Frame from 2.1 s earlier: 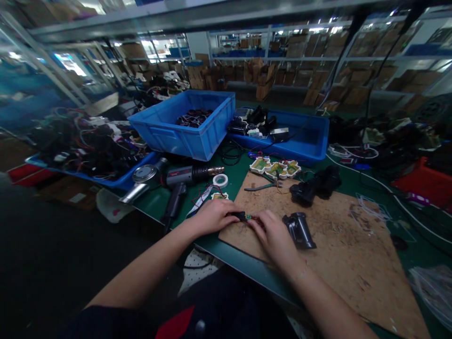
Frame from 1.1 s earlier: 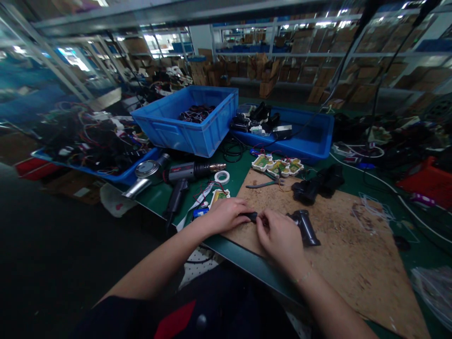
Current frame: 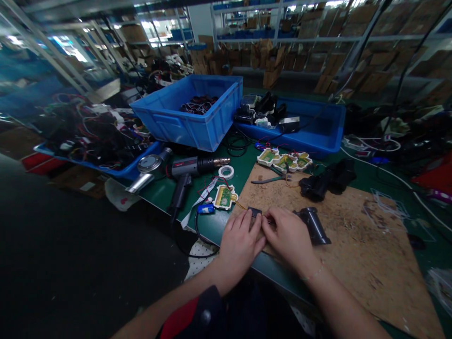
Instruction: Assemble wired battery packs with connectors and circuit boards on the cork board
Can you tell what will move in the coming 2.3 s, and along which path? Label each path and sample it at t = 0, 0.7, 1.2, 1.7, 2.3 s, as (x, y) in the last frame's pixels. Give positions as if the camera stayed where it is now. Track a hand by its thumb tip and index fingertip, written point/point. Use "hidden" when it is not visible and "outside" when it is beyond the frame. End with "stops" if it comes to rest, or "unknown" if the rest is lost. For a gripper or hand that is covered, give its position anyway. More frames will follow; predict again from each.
glossy black plastic housing with wires: (314, 226) (305, 257) (304, 259) stops
left hand: (263, 237)/(263, 216) (262, 236)/(262, 217) (261, 236)/(262, 217) (260, 235)/(262, 216) (227, 213)/(226, 194)
right hand: (264, 218)/(267, 223) (306, 271)/(301, 234) (300, 268)/(293, 242) (296, 262)/(293, 241) (294, 263)/(293, 241)

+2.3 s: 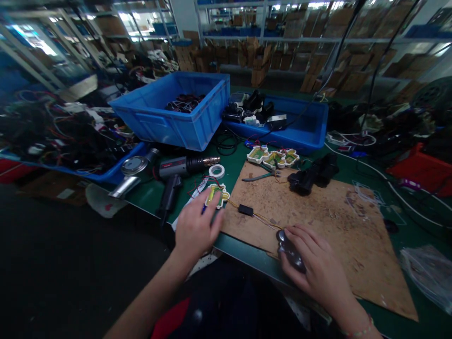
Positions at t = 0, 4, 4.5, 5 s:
grey and black heat gun: (175, 169) hidden (212, 202) (222, 203)
glossy black plastic housing with wires: (292, 251) (298, 252) (299, 251) (302, 250)
right hand: (285, 255)/(283, 235) (290, 256)/(299, 230) (285, 263)/(300, 230) (288, 261)/(305, 229)

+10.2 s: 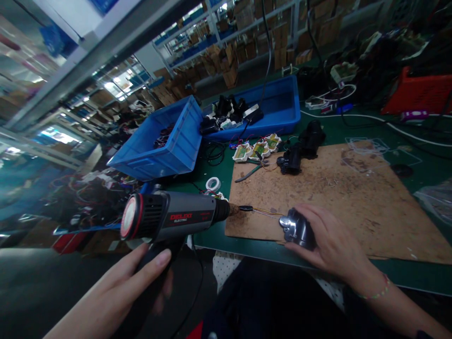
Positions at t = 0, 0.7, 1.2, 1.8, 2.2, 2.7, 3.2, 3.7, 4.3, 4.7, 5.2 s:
grey and black heat gun: (180, 217) (191, 220) (136, 221) (167, 198) stops
green-handled cutting pliers: (254, 168) (254, 168) (254, 168) (254, 168) (254, 168) (250, 178) (191, 184) (229, 223) (231, 220) (235, 218) (241, 221)
left hand: (170, 250)/(167, 276) (188, 266)/(189, 255) (174, 257)/(171, 231) (172, 207)/(180, 204) (206, 197)/(211, 197) (240, 184)/(241, 181) (187, 194)/(190, 208) (228, 234)/(227, 226) (233, 228)/(232, 214) (232, 232)/(232, 215) (242, 238)/(242, 214)

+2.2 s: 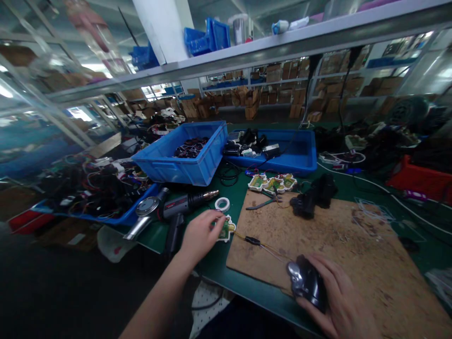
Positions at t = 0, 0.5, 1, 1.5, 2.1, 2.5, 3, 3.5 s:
green-handled cutting pliers: (267, 200) (261, 210) (213, 203) (236, 253) (237, 250) (240, 249) (248, 255) (251, 256)
left hand: (223, 219)/(225, 220) (253, 214)/(254, 211) (212, 213)/(210, 227) (238, 267)/(237, 257) (242, 262)/(242, 244) (237, 265)/(239, 245) (250, 276)/(253, 248) (254, 279)/(255, 249)

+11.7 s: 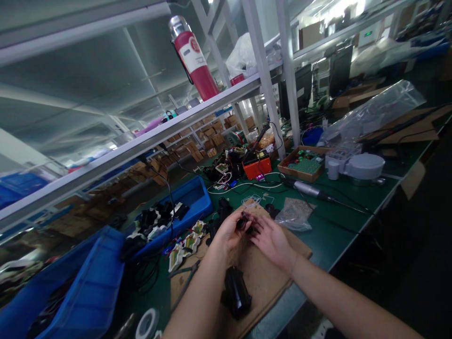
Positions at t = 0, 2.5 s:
left hand: (246, 215)/(247, 213) (54, 267)/(63, 265)

